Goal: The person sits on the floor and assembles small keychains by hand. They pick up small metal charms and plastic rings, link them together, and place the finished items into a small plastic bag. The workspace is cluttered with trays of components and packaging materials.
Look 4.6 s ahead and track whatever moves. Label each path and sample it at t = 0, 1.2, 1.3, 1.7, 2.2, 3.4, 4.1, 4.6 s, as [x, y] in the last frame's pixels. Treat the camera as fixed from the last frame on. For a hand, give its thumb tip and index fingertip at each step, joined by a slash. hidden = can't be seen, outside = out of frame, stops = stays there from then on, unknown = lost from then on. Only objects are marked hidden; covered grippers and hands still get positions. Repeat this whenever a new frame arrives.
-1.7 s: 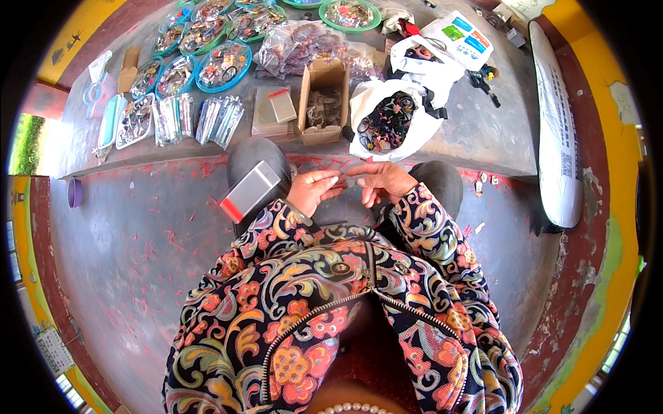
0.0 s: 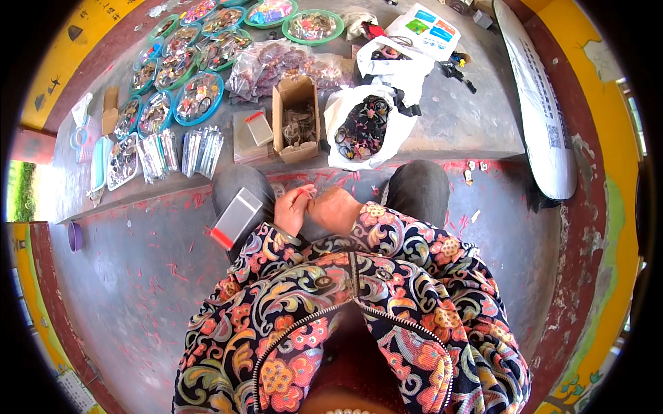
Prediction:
small clear plastic bag with red strip: [310, 196] [324, 205] [326, 204] [324, 203] [326, 198] [334, 214] [333, 201] [323, 201]
yellow ring with colorful charms: hidden hidden hidden [363, 129] [344, 155] [332, 197] [343, 176] [319, 190]
left hand: [305, 192]/[312, 188] [318, 201]/[322, 197] [319, 202]/[323, 197] [318, 200]/[323, 195] [322, 202]/[329, 196] [327, 214]/[337, 213] [315, 196]/[327, 194] [318, 197]/[323, 199]
right hand: [319, 211]/[318, 206] [362, 150]/[364, 150] [363, 142]/[365, 143] [366, 123]/[363, 123] [350, 146]/[346, 149] [336, 202]/[326, 191] [355, 168]/[349, 165] [325, 191]/[318, 182]

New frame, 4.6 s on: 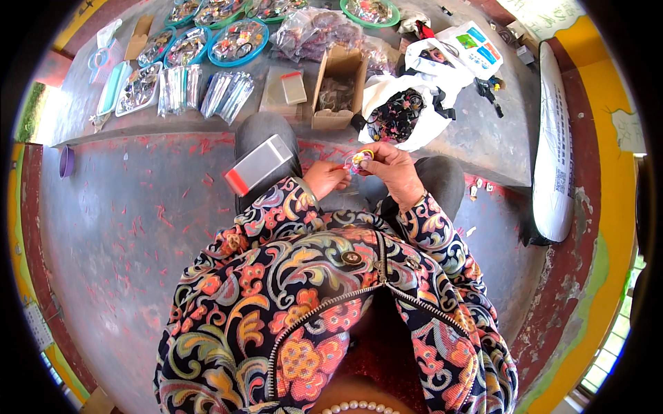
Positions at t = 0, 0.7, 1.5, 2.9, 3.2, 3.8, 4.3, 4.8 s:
yellow ring with colorful charms: [358, 160] [354, 168] [353, 175] [357, 175] [354, 178] [356, 162] [349, 168] [352, 166]
left hand: [345, 170]/[348, 173] [345, 173]/[352, 176] [348, 176]/[359, 174] [356, 186]/[362, 175] [353, 184]/[356, 158] [353, 174]/[346, 172] [345, 171]/[346, 178] [345, 175]/[343, 180]
right hand: [365, 163]/[360, 152] [361, 169]/[357, 162] [362, 174]/[360, 173] [362, 177]/[359, 166] [359, 177]/[363, 174] [356, 163]/[357, 167] [352, 167]/[359, 169] [355, 167]/[364, 171]

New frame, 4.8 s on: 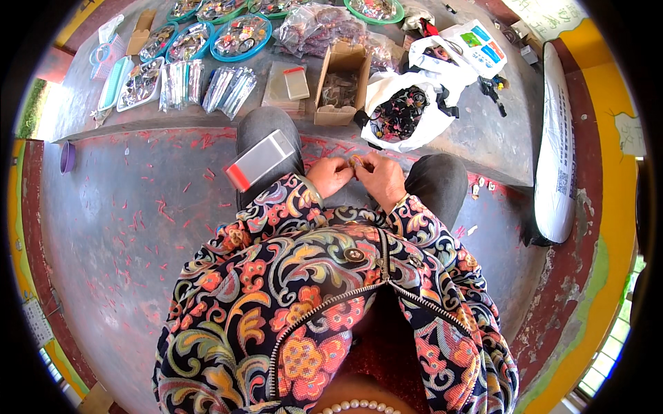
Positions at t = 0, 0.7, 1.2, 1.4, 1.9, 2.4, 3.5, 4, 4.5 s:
left hand: [347, 171]/[345, 176] [348, 173]/[347, 175] [348, 176]/[349, 182] [346, 173]/[348, 181] [348, 176]/[348, 182] [348, 177]/[347, 178] [349, 171]/[348, 173] [351, 176]/[351, 174] [355, 185]/[359, 176]
right hand: [357, 163]/[366, 168] [358, 167]/[365, 173] [355, 175]/[364, 177] [355, 181]/[360, 173] [355, 180]/[361, 179] [357, 173]/[361, 172] [357, 169]/[361, 174] [356, 168]/[365, 171] [361, 175]/[366, 169]

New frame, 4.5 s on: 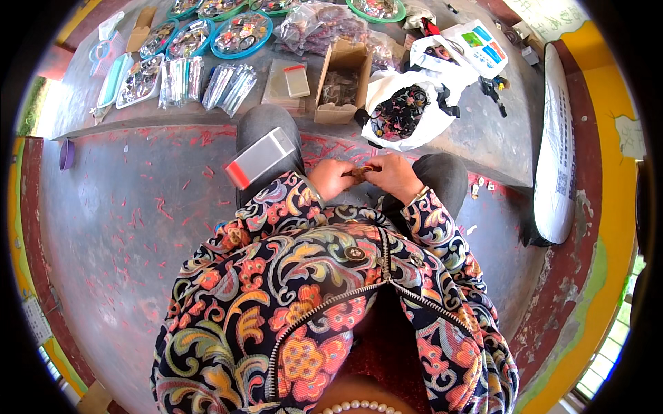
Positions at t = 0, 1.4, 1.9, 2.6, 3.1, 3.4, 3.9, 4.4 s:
small clear plastic bag with red strip: [357, 173] [358, 163] [357, 164] [356, 166] [354, 158] [354, 158] [355, 160] [354, 167]
left hand: [355, 183]/[359, 175] [357, 171]/[362, 169] [357, 172]/[364, 164] [360, 174]/[366, 167] [356, 168]/[360, 159] [357, 170]/[362, 160] [357, 171]/[362, 161] [356, 177]/[361, 173]
right hand: [362, 173]/[367, 168] [370, 164]/[366, 159] [365, 167]/[363, 162] [369, 170]/[359, 167] [374, 167]/[361, 158] [375, 166]/[362, 161] [363, 169]/[359, 166] [362, 166]/[363, 163]

